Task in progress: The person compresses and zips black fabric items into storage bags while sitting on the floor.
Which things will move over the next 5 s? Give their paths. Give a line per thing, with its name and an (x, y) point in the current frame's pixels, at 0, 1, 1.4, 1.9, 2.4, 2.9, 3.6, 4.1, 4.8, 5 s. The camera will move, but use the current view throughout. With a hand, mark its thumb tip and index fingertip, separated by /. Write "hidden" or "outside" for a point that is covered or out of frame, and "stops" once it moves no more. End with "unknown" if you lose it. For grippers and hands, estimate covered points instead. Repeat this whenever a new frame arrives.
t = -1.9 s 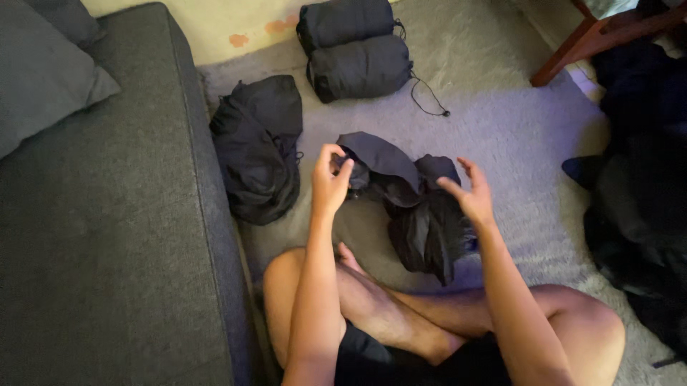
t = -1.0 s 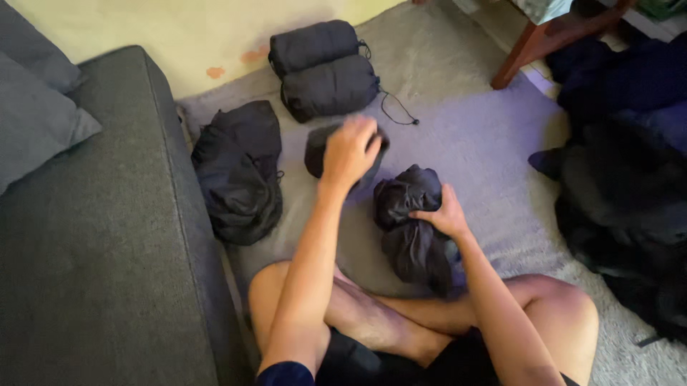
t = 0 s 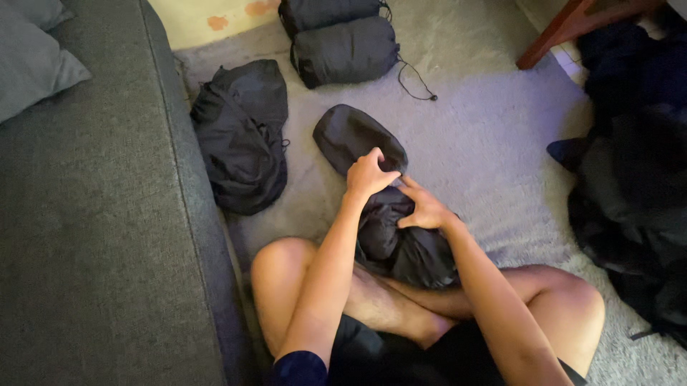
dark drawstring storage sack: (354, 139) (361, 135) (363, 137) (369, 140) (376, 140) (386, 140) (396, 144) (399, 145) (392, 140) (392, 139)
black fabric bundle: (406, 240) (417, 207) (411, 207) (399, 223) (409, 217) (416, 207) (424, 213) (423, 215) (407, 216) (407, 215)
left hand: (397, 173)/(383, 163) (373, 161)/(373, 155) (378, 168)/(378, 159) (400, 178)/(402, 176) (402, 181)/(400, 179) (378, 172)/(379, 159) (391, 176)/(391, 171) (394, 169)/(394, 168) (394, 170)/(393, 165) (390, 161)/(391, 161)
right hand: (395, 226)/(388, 189) (428, 192)/(434, 159) (418, 181)/(432, 158) (402, 186)/(418, 163) (419, 171)/(429, 154) (432, 170)/(438, 163) (431, 176)/(450, 161) (442, 177)/(454, 168) (409, 182)/(435, 162) (408, 184)/(440, 161)

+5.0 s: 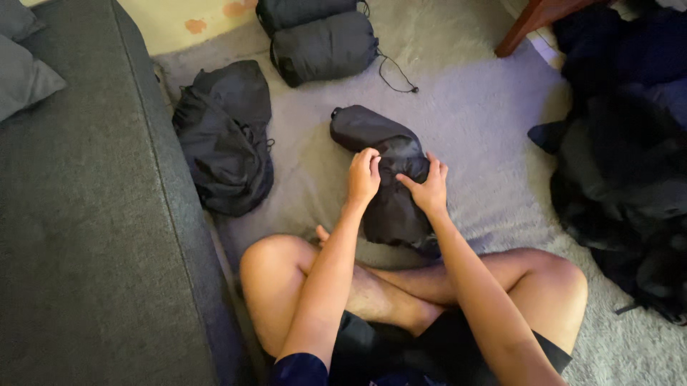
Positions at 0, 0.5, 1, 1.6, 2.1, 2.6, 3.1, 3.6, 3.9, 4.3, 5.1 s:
left hand: (377, 156)/(378, 155) (386, 166)/(382, 154) (387, 161)/(389, 151) (384, 163)/(390, 151) (398, 165)/(395, 164) (400, 176)/(395, 177) (383, 178)/(379, 174) (381, 178)/(372, 179) (381, 179)/(380, 175) (401, 174)/(398, 174) (417, 179)/(404, 182)
right hand: (397, 178)/(427, 154) (400, 175)/(422, 155) (396, 177)/(420, 159) (394, 177)/(417, 157) (396, 178)/(418, 155) (413, 175)/(428, 160) (414, 175)/(431, 164) (414, 174)/(432, 165) (425, 168)/(436, 160) (416, 175)/(431, 165) (415, 177)/(428, 172)

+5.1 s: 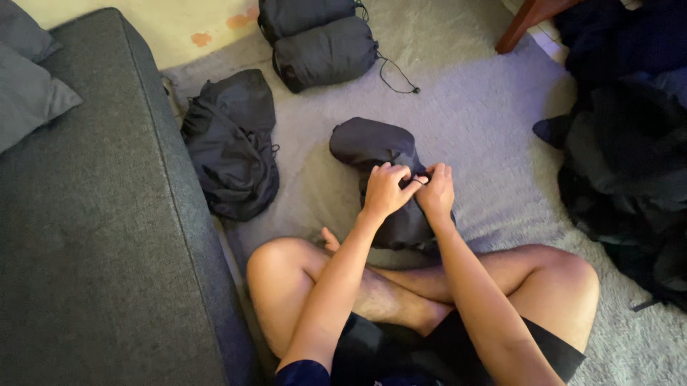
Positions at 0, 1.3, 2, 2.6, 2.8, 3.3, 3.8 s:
dark drawstring storage sack: (376, 145) (393, 141) (406, 143) (407, 139) (405, 140) (411, 138) (407, 134)
black fabric bundle: (406, 223) (409, 210) (415, 212) (408, 212) (408, 214) (415, 209) (421, 208)
left hand: (419, 180)/(406, 183) (385, 173)/(385, 174) (393, 179)/(394, 179) (395, 172)/(396, 171) (396, 180)/(393, 175) (385, 171)/(384, 169) (396, 176)/(393, 178)
right hand: (418, 178)/(431, 173) (413, 183)/(440, 162) (424, 185)/(447, 169) (404, 193)/(449, 162) (407, 190)/(447, 160) (421, 181)/(453, 163) (433, 173)/(449, 167)

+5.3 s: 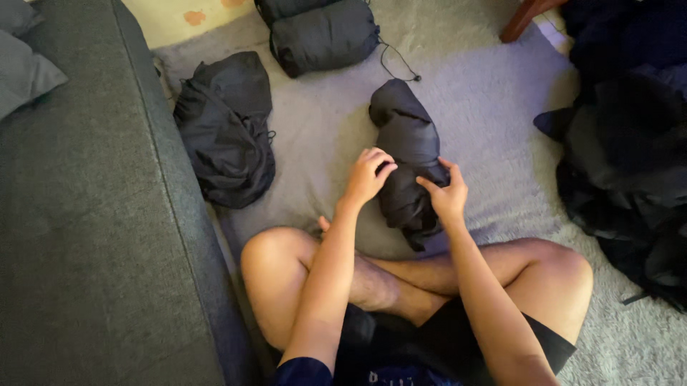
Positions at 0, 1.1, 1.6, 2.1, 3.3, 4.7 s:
black fabric bundle: (410, 202) (391, 213) (392, 214) (396, 209) (390, 217) (397, 205)
left hand: (395, 165)/(394, 163) (389, 159)/(388, 161) (401, 174)/(398, 174) (404, 164)/(405, 163) (379, 170)/(379, 167) (391, 162)/(395, 158)
right hand: (419, 179)/(441, 157) (385, 180)/(426, 151) (402, 175)/(429, 150) (418, 173)/(428, 161) (382, 197)/(431, 153) (409, 179)/(433, 157)

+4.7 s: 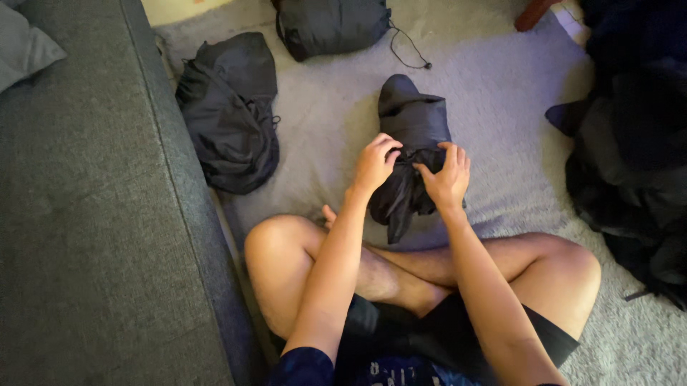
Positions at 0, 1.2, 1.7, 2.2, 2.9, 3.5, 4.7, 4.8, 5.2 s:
dark drawstring storage sack: (412, 118) (417, 117) (425, 114) (406, 114) (399, 114) (399, 120) (412, 118) (415, 116) (418, 120)
black fabric bundle: (403, 195) (419, 197) (427, 189) (412, 194) (410, 199) (408, 204) (415, 195) stops
left hand: (399, 152)/(402, 147) (419, 160)/(416, 158) (404, 161)/(403, 155) (400, 159)/(398, 152) (415, 157)/(417, 151) (418, 178)/(415, 176) (409, 167)/(406, 147) (411, 167)/(407, 150) (400, 161)/(404, 157)
right hand: (416, 169)/(441, 147) (429, 167)/(454, 147) (449, 157)/(466, 151) (434, 164)/(445, 147) (412, 170)/(439, 143) (423, 174)/(440, 146) (433, 167)/(439, 161) (430, 169)/(434, 161) (438, 174)/(451, 164)

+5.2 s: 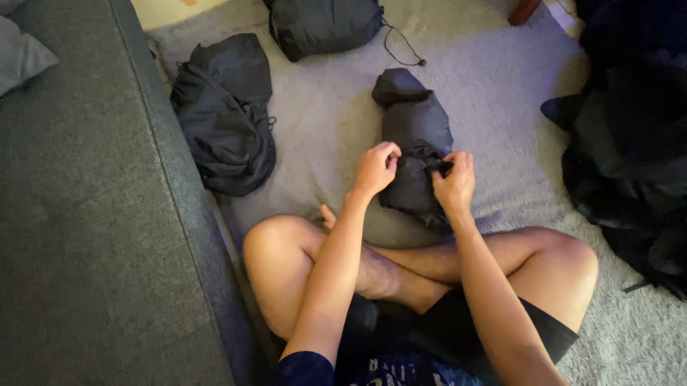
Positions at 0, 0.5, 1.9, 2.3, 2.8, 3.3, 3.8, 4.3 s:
dark drawstring storage sack: (414, 118) (416, 119) (409, 114) (393, 113) (393, 116) (399, 125) (403, 110) (410, 109)
black fabric bundle: (412, 190) (416, 191) (415, 184) (405, 186) (407, 199) (411, 204) (408, 199) (411, 191)
left hand: (396, 159)/(400, 155) (408, 160)/(405, 147) (402, 154)/(406, 150) (391, 160)/(394, 151) (418, 168)/(421, 170) (391, 156)/(391, 153) (410, 157)/(405, 161) (399, 156)/(398, 156)
right hand: (435, 172)/(448, 161) (435, 172)/(438, 164) (417, 165)/(447, 152) (416, 162)/(445, 147) (415, 166)/(435, 131) (426, 164)/(434, 150) (404, 164)/(435, 136) (431, 156)/(448, 136)

